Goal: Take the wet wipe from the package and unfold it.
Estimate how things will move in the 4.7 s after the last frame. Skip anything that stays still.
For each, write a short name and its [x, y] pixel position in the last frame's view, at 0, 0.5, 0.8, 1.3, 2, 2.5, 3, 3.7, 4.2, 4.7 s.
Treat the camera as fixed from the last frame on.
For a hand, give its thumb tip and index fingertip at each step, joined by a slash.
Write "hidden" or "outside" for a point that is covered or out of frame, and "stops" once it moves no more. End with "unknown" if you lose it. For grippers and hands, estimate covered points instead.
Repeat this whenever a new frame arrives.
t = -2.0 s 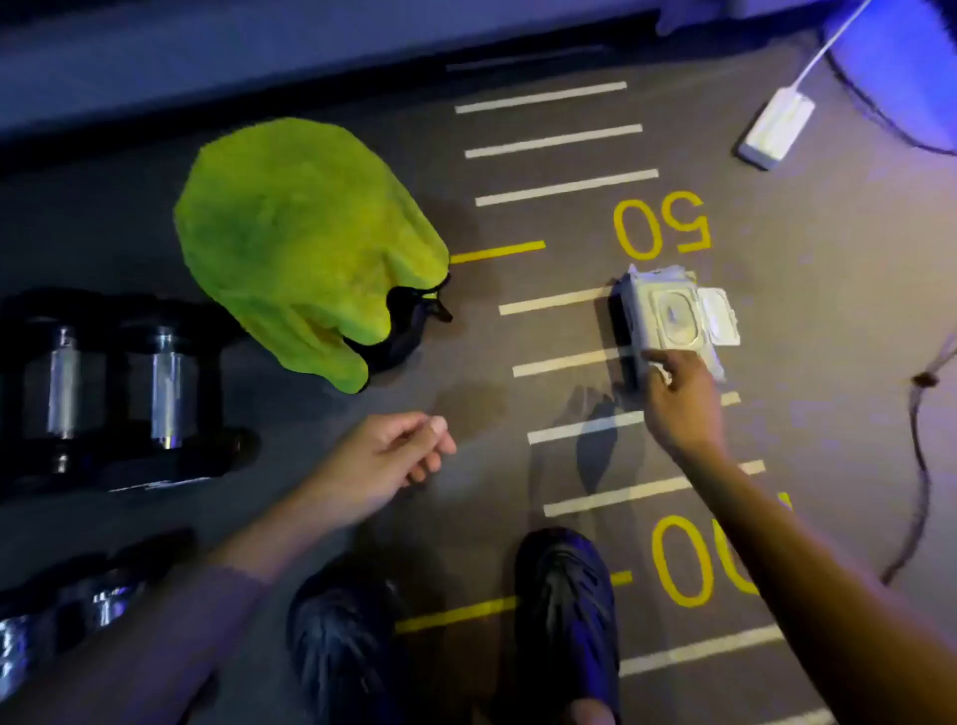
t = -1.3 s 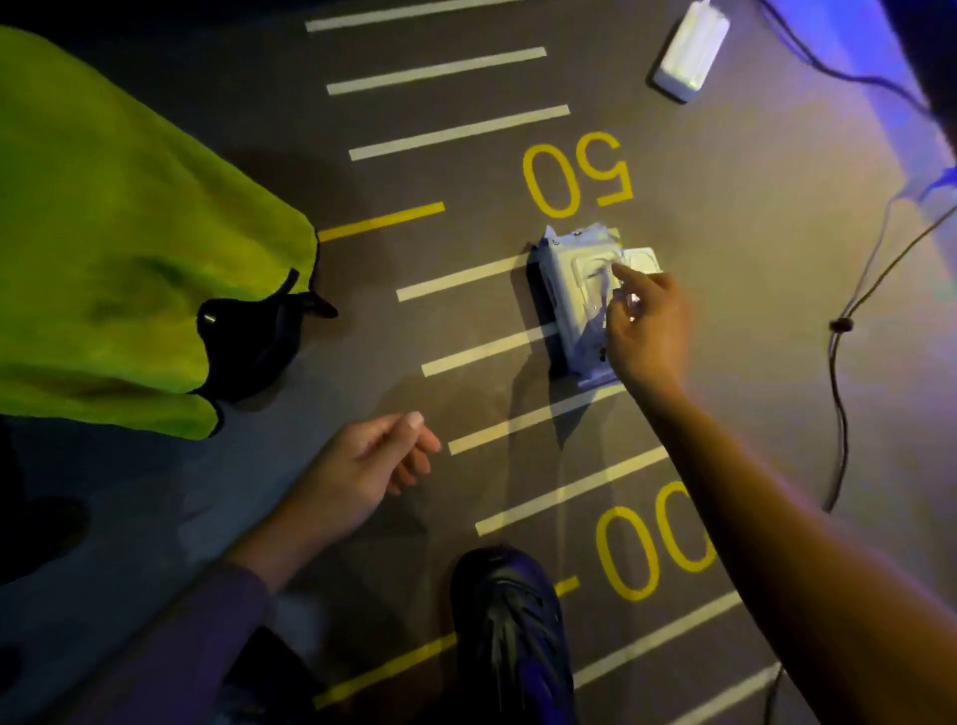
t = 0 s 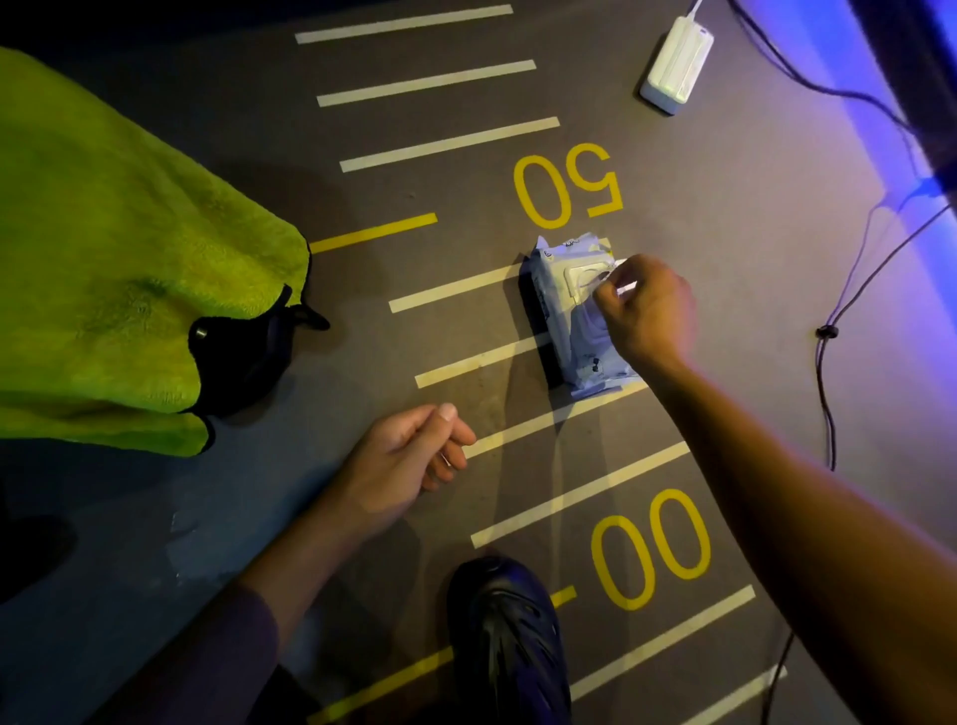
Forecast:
white wet wipe: [610, 280] [626, 275] [480, 394] [247, 653] hidden outside outside outside outside outside
left hand: [449, 408]/[471, 443] [437, 412]/[466, 448] [362, 423]/[361, 397] [209, 611]/[249, 587] unknown
right hand: [602, 283]/[606, 287] [692, 260]/[682, 265] [542, 335]/[546, 357] [278, 598]/[289, 595] unknown

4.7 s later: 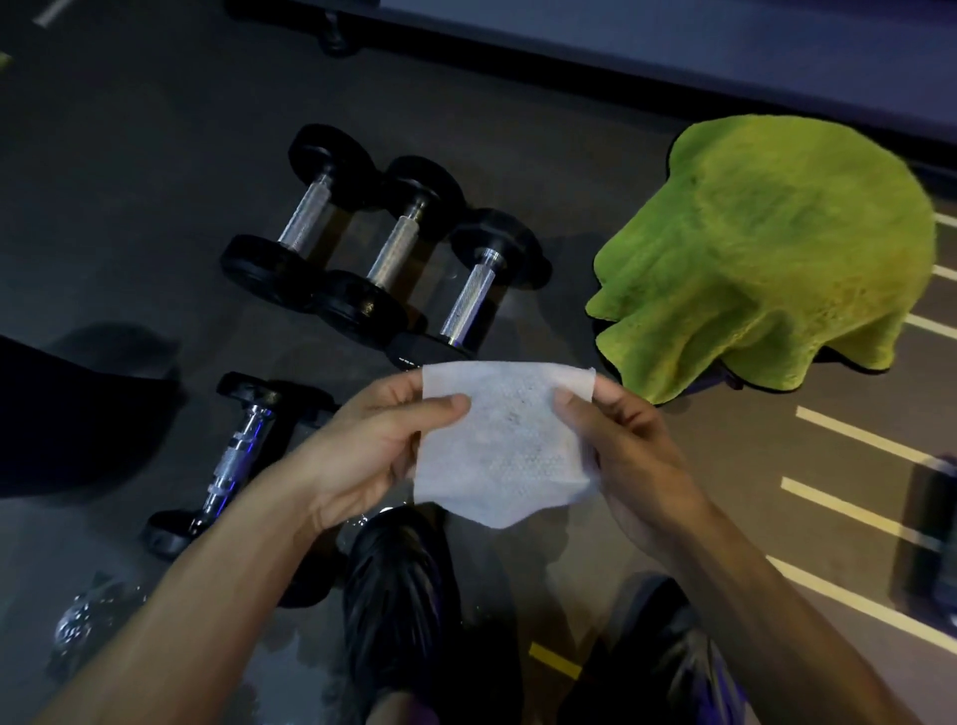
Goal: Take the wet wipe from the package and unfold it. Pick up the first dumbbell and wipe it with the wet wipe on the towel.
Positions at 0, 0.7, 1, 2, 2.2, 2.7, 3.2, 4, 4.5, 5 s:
white wet wipe: [505, 441] [515, 415] [505, 437] [532, 439] [535, 428] [571, 357] [587, 329] outside outside outside
black dumbbell with chrome handle: [470, 300] [470, 300] [470, 300] [470, 300] [470, 300] [470, 300] [463, 314] outside outside outside
left hand: [471, 406]/[487, 391] [424, 434]/[431, 410] [514, 406]/[524, 401] [492, 411]/[500, 437] [490, 406]/[500, 429] [464, 279]/[460, 282] [494, 257]/[491, 278] outside outside outside
right hand: [560, 393]/[537, 386] [567, 415]/[551, 361] [567, 378]/[572, 303] [563, 401]/[529, 387] [546, 417]/[526, 401] [593, 329]/[595, 380] [605, 317]/[642, 361] outside outside outside

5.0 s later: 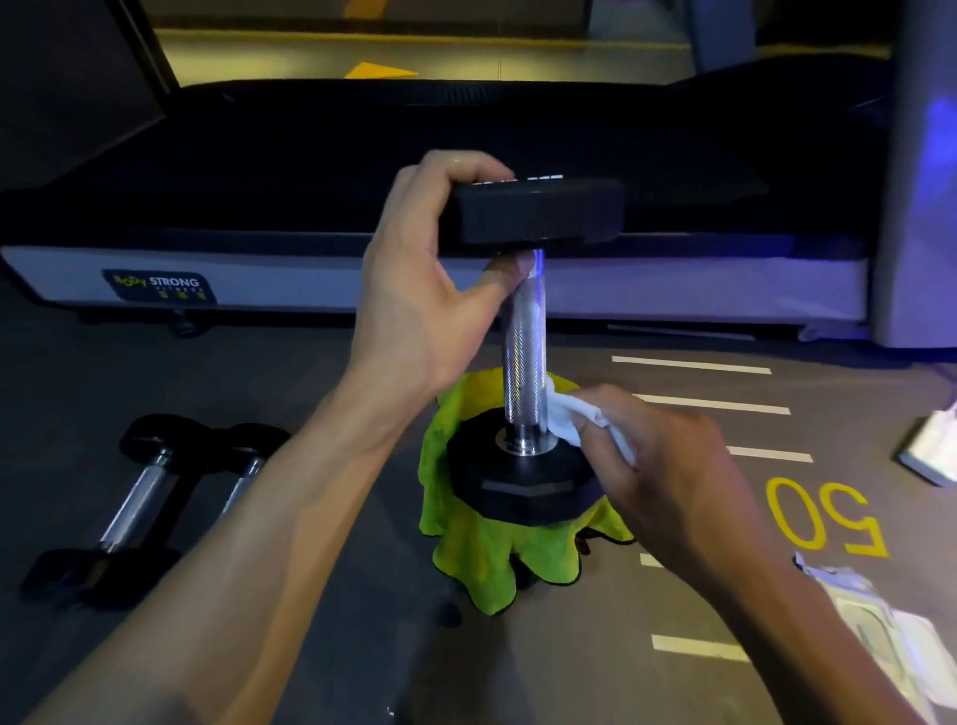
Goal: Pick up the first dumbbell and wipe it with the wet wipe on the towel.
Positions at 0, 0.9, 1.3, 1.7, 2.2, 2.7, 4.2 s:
white wet wipe: [577, 417] [517, 457] [639, 421] [556, 419] [515, 393] [509, 292] [519, 282]
black dumbbell with chrome handle: [525, 356] [533, 342] [540, 364] [528, 345] [523, 327] [521, 331] [509, 326]
left hand: [519, 265]/[497, 183] [538, 289]/[530, 198] [588, 238]/[536, 197] [547, 201]/[517, 188] [534, 197]/[513, 184] [530, 182]/[511, 179] [494, 152]/[501, 168]
right hand: [591, 422]/[565, 420] [535, 471]/[503, 473] [674, 394]/[667, 442] [549, 442]/[535, 455] [504, 407]/[497, 410] [524, 327]/[499, 312] [533, 323]/[501, 285]

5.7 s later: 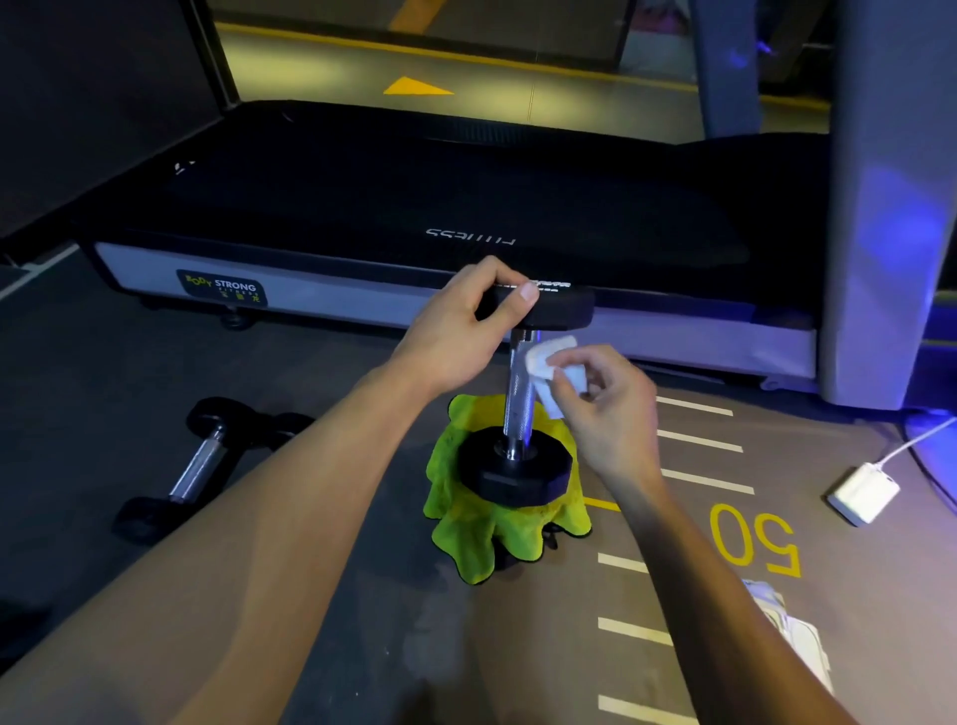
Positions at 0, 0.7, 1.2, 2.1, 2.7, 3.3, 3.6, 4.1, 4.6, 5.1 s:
white wet wipe: [555, 371] [520, 356] [515, 361] [547, 446] [540, 448] [551, 458] [554, 416] [519, 389] [513, 406] [526, 356]
left hand: [531, 283]/[532, 292] [517, 271]/[513, 289] [522, 282]/[520, 293] [516, 294]/[514, 298] [523, 295]/[526, 294] [514, 300]/[520, 289] [513, 297]/[519, 288] [512, 302]/[516, 294] [511, 294]/[516, 289] [511, 293]/[520, 290]
right hand: [558, 373]/[553, 360] [533, 399]/[512, 371] [532, 395]/[508, 384] [565, 453]/[538, 455] [546, 445]/[531, 447] [536, 465]/[530, 456] [562, 409]/[557, 398] [518, 401]/[520, 373] [513, 429]/[503, 412] [527, 383]/[514, 348]

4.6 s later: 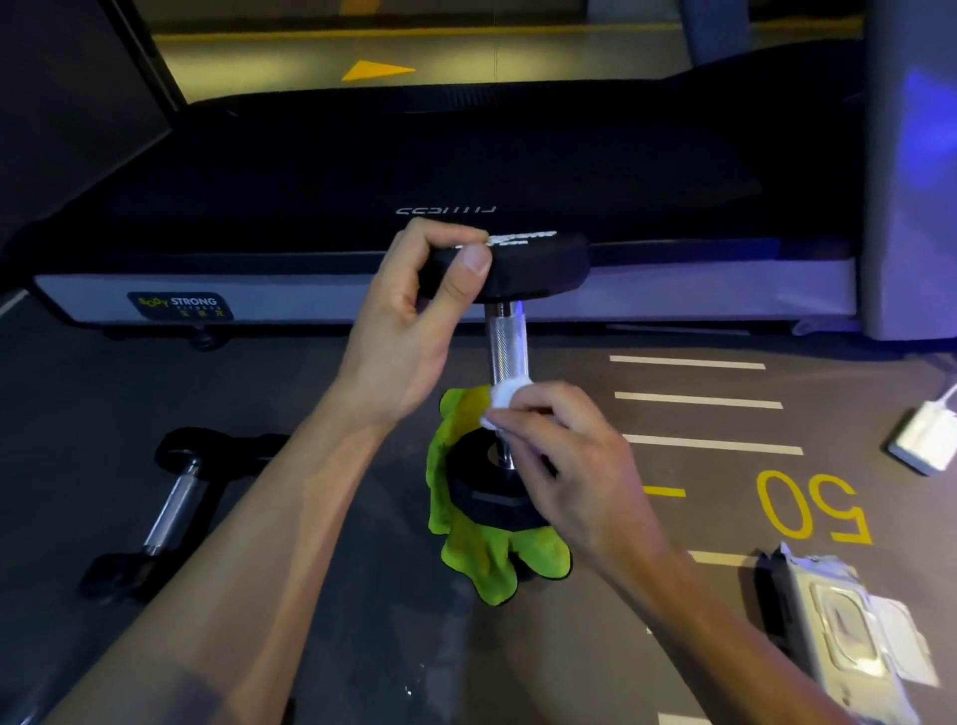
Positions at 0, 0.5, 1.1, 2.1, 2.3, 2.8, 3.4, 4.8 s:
white wet wipe: [507, 398] [515, 331] [511, 352] [494, 431] [501, 434] [518, 441] [520, 445] [462, 340]
black dumbbell with chrome handle: [510, 375] [509, 380] [508, 380] [505, 375] [512, 379] [508, 374] [502, 369] [461, 391]
left hand: [477, 246]/[486, 240] [479, 247]/[491, 240] [474, 246]/[489, 246] [470, 243]/[483, 248] [480, 248]/[492, 249] [485, 244]/[487, 251] [534, 258]/[473, 247] [451, 269]/[409, 254]
right hand: [511, 426]/[496, 407] [521, 366]/[497, 323] [515, 381]/[503, 352] [499, 426]/[502, 430] [485, 433]/[456, 426] [524, 436]/[523, 431] [509, 445]/[532, 451] [472, 335]/[479, 337]

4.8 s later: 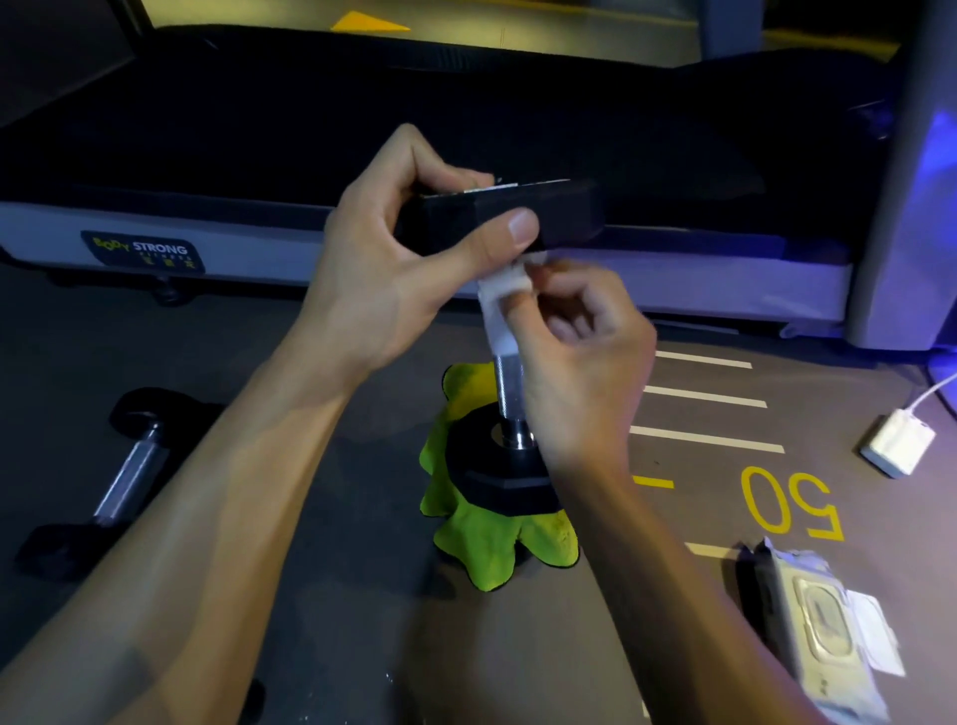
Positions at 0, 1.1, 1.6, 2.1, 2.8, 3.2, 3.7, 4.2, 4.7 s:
white wet wipe: [504, 303] [509, 396] [531, 456] [543, 462] [570, 424] [547, 416] [514, 401] [517, 322] [537, 344]
black dumbbell with chrome handle: [510, 359] [530, 362] [543, 375] [543, 377] [547, 364] [540, 365] [543, 357] [535, 364] [539, 351]
left hand: [519, 213]/[462, 194] [573, 234]/[503, 205] [606, 264]/[518, 227] [599, 268]/[518, 228] [599, 242]/[528, 207] [588, 235]/[520, 201] [607, 236]/[526, 214] [587, 231]/[519, 207] [591, 227]/[525, 203]
right hand: [514, 299]/[525, 302] [516, 397]/[499, 404] [529, 454]/[519, 466] [548, 455]/[543, 471] [563, 422]/[554, 438] [536, 422]/[555, 411] [520, 391]/[499, 386] [545, 356]/[519, 331] [524, 432]/[538, 345]

